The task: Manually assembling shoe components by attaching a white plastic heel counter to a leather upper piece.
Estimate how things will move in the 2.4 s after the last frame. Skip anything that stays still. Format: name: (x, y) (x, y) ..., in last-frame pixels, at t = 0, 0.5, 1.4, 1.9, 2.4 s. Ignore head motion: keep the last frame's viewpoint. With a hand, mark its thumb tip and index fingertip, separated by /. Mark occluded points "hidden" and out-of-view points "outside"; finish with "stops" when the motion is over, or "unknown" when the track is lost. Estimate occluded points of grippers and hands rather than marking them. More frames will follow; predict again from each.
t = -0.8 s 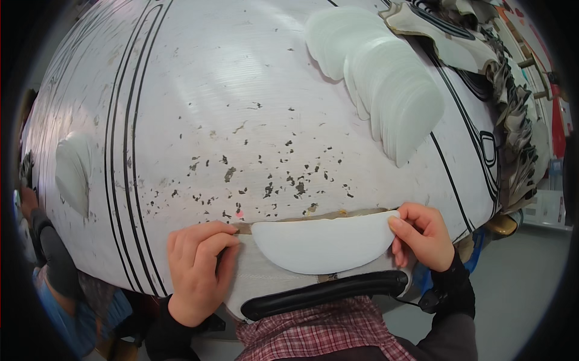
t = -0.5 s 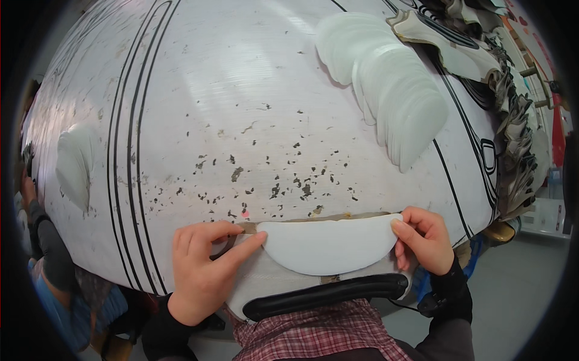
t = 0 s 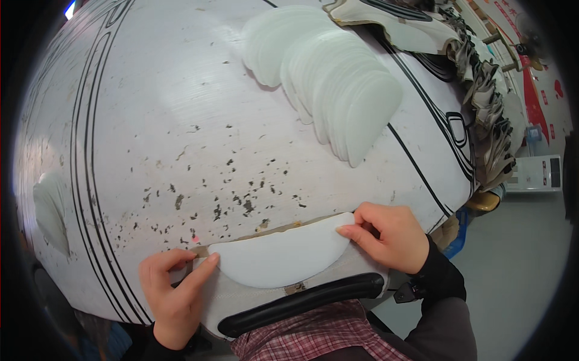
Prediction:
white plastic heel counter: (280, 254) (280, 253) (277, 239) (266, 225) (300, 322)
gray leather shoe upper with black collar: (295, 291) (296, 289) (288, 266) (279, 251) (312, 325)
left hand: (194, 279)/(212, 259) (192, 278)/(208, 258) (217, 256)/(209, 241) (224, 244)/(196, 222) (253, 325)/(237, 340)
right hand: (345, 230)/(363, 230) (341, 231)/(364, 232) (315, 214)/(331, 185) (306, 222)/(319, 175) (341, 308)/(354, 297)

